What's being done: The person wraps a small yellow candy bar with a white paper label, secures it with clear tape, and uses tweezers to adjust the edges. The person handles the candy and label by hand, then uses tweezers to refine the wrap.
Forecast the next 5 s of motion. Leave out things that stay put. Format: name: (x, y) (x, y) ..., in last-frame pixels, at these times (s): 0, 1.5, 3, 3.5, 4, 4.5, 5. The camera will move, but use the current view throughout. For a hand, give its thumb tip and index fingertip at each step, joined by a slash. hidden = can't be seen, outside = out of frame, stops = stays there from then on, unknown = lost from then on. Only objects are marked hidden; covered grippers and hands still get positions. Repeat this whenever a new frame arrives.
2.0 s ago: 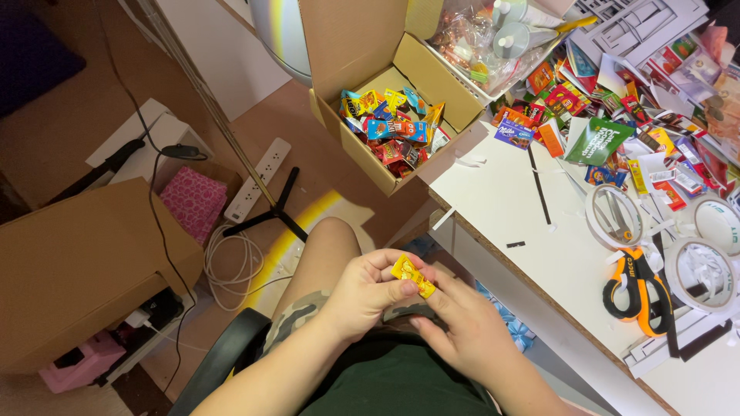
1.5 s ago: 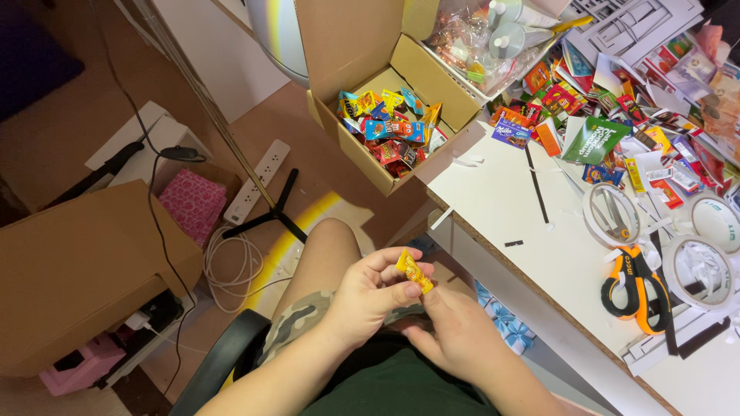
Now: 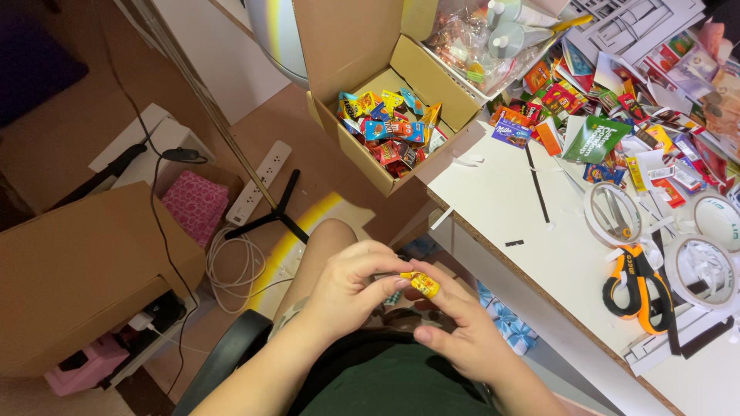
small yellow candy packet: (423, 283) (434, 289) (426, 289) (421, 289) (434, 298) (434, 282) (420, 284)
left hand: (405, 279)/(410, 266) (419, 282)/(424, 279) (425, 289)/(418, 278) (422, 295)/(412, 277) (419, 297)/(424, 282) (420, 293)/(420, 260) (415, 291)/(418, 267)
right hand: (416, 325)/(407, 278) (431, 325)/(420, 290) (457, 344)/(411, 292) (450, 349)/(416, 293) (440, 315)/(433, 325) (426, 316)/(424, 290) (408, 330)/(407, 296)

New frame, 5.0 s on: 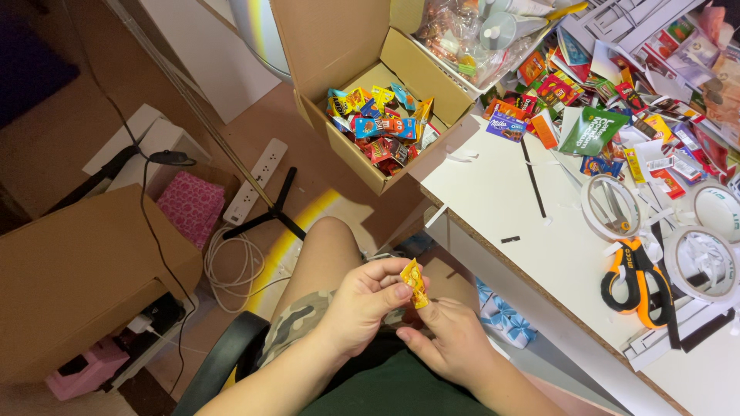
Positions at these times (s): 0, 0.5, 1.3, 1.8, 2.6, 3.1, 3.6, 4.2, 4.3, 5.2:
small yellow candy packet: (414, 283) (407, 273) (423, 297) (435, 296) (443, 297) (442, 293) (434, 292) (421, 310) (420, 312) (434, 317)
left hand: (409, 290)/(412, 266) (400, 273)/(409, 252) (424, 306)/(410, 287) (424, 308)/(420, 299) (424, 313)/(424, 309) (421, 312)/(426, 307) (424, 308)/(419, 303) (420, 313)/(421, 289) (422, 316)/(419, 302) (418, 330)/(425, 306)
right hand: (403, 330)/(402, 295) (400, 331)/(407, 276) (437, 306)/(421, 305) (433, 310)/(431, 297) (439, 308)/(444, 301) (439, 305)/(443, 298) (438, 303)/(432, 299) (431, 324)/(419, 316) (433, 323)/(422, 321) (423, 329)/(427, 306)

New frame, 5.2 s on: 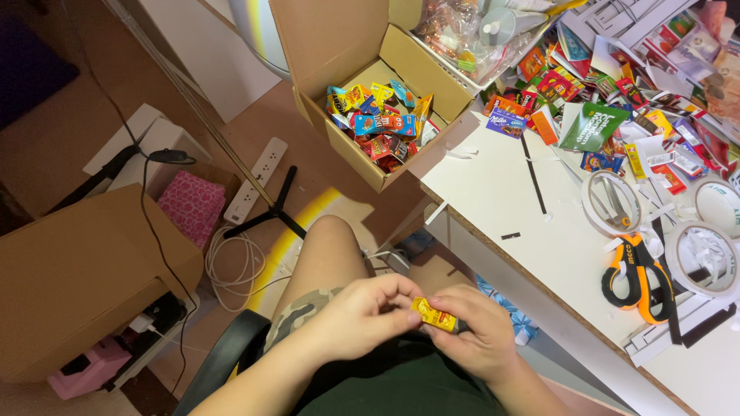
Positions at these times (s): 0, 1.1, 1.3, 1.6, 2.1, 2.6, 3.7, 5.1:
small yellow candy packet: (435, 314) (429, 311) (428, 316) (430, 314) (434, 310) (433, 308) (449, 304) (438, 307)
left hand: (420, 327)/(426, 304) (412, 297)/(416, 301) (413, 301)/(415, 305) (413, 300)/(416, 303) (418, 297)/(415, 307) (418, 297)/(412, 309) (428, 307)/(423, 309) (421, 293)/(419, 298)
right hand: (424, 326)/(428, 304) (441, 338)/(464, 290) (439, 342)/(462, 323) (431, 329)/(438, 327) (437, 327)/(430, 321) (446, 320)/(434, 321) (460, 302)/(461, 328) (448, 321)/(434, 309)

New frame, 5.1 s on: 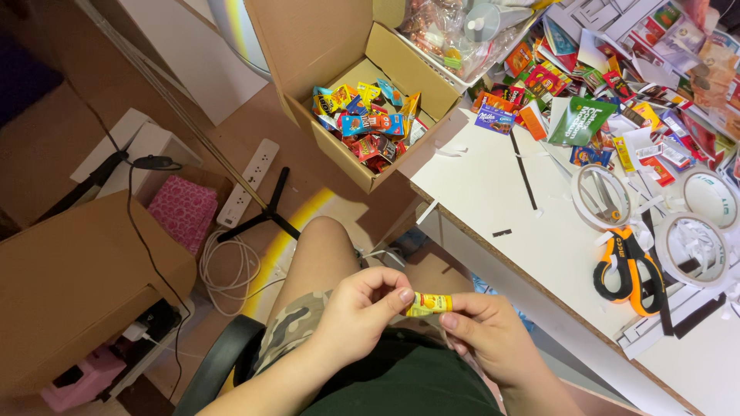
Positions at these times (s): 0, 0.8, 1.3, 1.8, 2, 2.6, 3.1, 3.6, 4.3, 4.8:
small yellow candy packet: (429, 304) (489, 205) (487, 197) stops
thin white tape roll: (601, 196) (601, 196) (602, 193) (591, 233) (544, 241) (584, 257) (580, 217) (580, 215) (571, 208) (582, 239)
left hand: (412, 291)/(410, 296) (410, 281)/(409, 259) (412, 284)/(414, 272) (438, 275)/(444, 265) (479, 265)/(483, 251) (484, 262)/(487, 267) (465, 261)/(481, 241) (466, 259)/(487, 238) (464, 255)/(491, 232) (491, 266)/(486, 234)
right hand: (440, 317)/(426, 306) (492, 221)/(493, 220) (583, 217)/(593, 188) (575, 240)/(582, 237) (535, 259)/(536, 250) (508, 254)/(514, 247) (513, 229)/(523, 220) (510, 232)/(517, 225) (508, 231)/(513, 221) (505, 256)/(517, 247)

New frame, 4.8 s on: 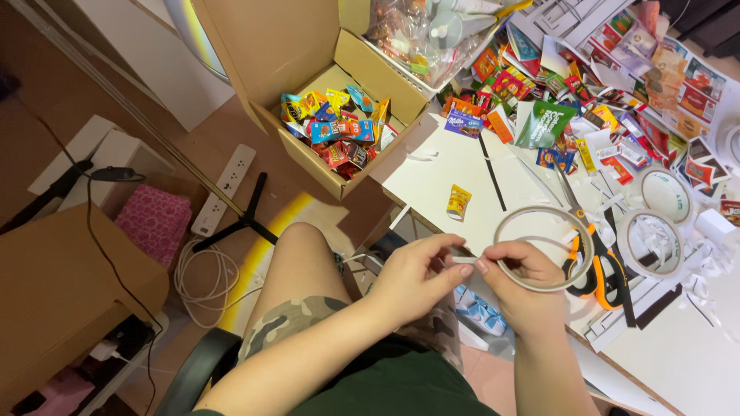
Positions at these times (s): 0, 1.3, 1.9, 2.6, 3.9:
thin white tape roll: (543, 248) (571, 261) (543, 225) (551, 274) (551, 274)
small white piece of tape: (462, 260) (441, 273) (432, 267) (432, 273) (433, 279)
left hand: (466, 272)/(461, 241) (443, 280)/(441, 286) (429, 272)/(440, 277) (431, 277)/(434, 288) (433, 284)/(436, 292)
right hand: (480, 261)/(491, 252) (510, 288)/(544, 276) (570, 225)/(565, 227) (553, 232)/(603, 201) (562, 230)/(600, 200)

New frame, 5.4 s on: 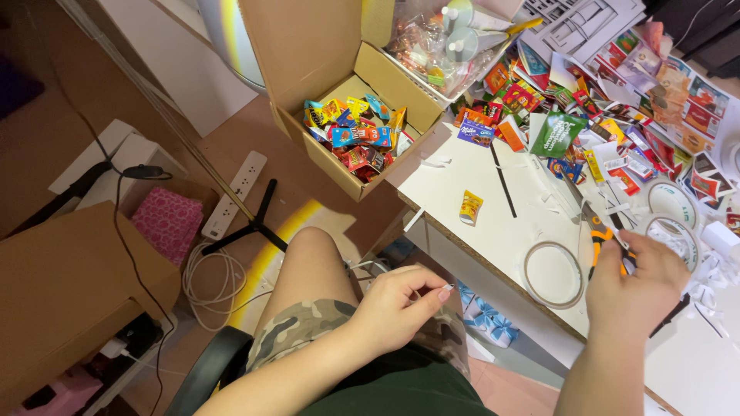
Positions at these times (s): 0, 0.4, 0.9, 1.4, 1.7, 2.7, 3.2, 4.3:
thin metal tweezers: (614, 235) (582, 224) (554, 242) hidden hidden hidden hidden hidden
left hand: (443, 291)/(446, 296) (445, 293)/(447, 297) (445, 292)/(448, 295) (442, 286)/(453, 282) (440, 285)/(452, 290) (442, 290)/(440, 300) (440, 291)/(447, 293) (436, 291)/(440, 289)
right hand: (620, 244)/(627, 233) (588, 263)/(583, 249) (595, 265)/(568, 235) (535, 247)/(533, 235) (449, 284)/(443, 277) (453, 293)/(447, 291) (459, 282)/(462, 281) (454, 284)/(458, 281)

